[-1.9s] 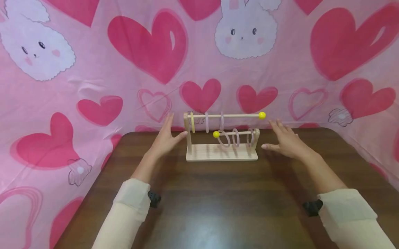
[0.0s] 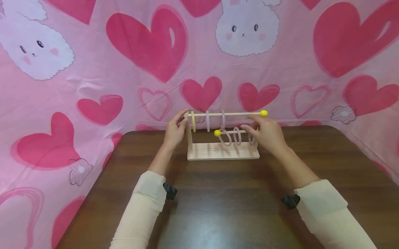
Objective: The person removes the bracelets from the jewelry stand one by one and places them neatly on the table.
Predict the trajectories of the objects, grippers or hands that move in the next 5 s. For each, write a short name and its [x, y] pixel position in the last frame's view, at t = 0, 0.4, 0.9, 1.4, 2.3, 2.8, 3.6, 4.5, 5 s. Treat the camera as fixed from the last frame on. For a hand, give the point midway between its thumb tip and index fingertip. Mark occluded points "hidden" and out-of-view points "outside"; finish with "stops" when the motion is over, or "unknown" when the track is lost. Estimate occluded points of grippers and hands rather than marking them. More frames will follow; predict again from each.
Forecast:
translucent mauve bangle: [223, 120] [223, 120] [223, 120] [223, 119] [224, 119] [226, 118] [246, 117] [267, 119] [270, 117]
right hand: [245, 122] [234, 123] [225, 122] [222, 123] [223, 124] [226, 123] [249, 121] [275, 122] [278, 120]

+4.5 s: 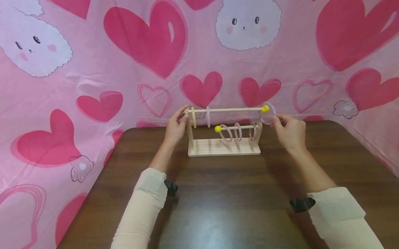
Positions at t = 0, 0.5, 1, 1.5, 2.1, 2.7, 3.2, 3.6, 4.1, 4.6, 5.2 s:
translucent mauve bangle: [268, 114] [271, 112] [275, 121] [260, 131] [226, 144] [203, 155] [195, 163] [191, 168] [190, 174] stops
right hand: [276, 117] [280, 115] [285, 124] [271, 134] [236, 146] [212, 156] [204, 163] [199, 167] [198, 174] [200, 174] [201, 175]

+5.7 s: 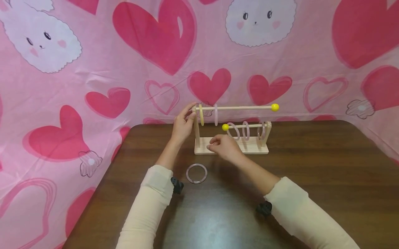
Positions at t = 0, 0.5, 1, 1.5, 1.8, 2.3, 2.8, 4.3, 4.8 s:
pale pink bangle: [216, 115] [216, 115] [216, 115] [217, 115] [217, 115] [221, 116] [228, 114] [272, 108] [279, 109]
right hand: [209, 146] [217, 122] [215, 119] [218, 119] [220, 119] [223, 119] [232, 117] [277, 110] [284, 112]

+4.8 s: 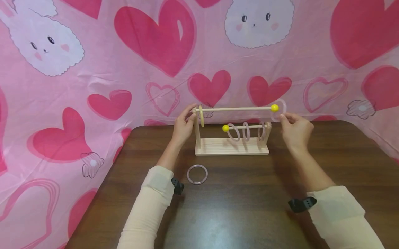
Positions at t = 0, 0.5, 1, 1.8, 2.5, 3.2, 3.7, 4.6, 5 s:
pale pink bangle: [279, 110] [285, 117] [280, 122] [252, 135] [239, 145] [231, 157] [223, 166] [223, 172] [223, 172]
right hand: [284, 113] [290, 117] [287, 122] [258, 138] [246, 148] [236, 159] [229, 167] [228, 172] [230, 171]

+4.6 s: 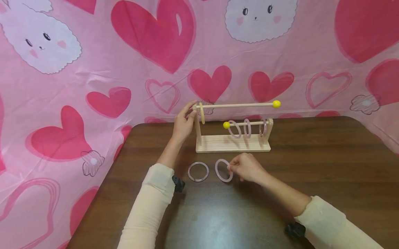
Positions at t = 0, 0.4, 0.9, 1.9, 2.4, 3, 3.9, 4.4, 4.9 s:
right hand: [229, 170] [231, 169] [234, 172] [234, 173] [234, 173] [223, 145] [205, 120] stops

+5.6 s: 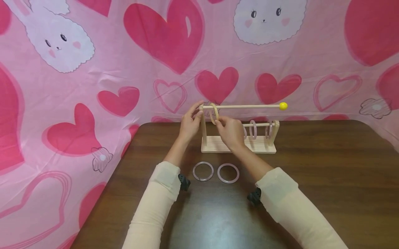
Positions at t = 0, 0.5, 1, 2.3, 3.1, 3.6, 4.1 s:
yellow bangle: [214, 114] [218, 115] [225, 114] [254, 110] [271, 107] [286, 104] [298, 107]
right hand: [216, 119] [221, 120] [229, 119] [259, 114] [277, 111] [291, 109] [304, 111]

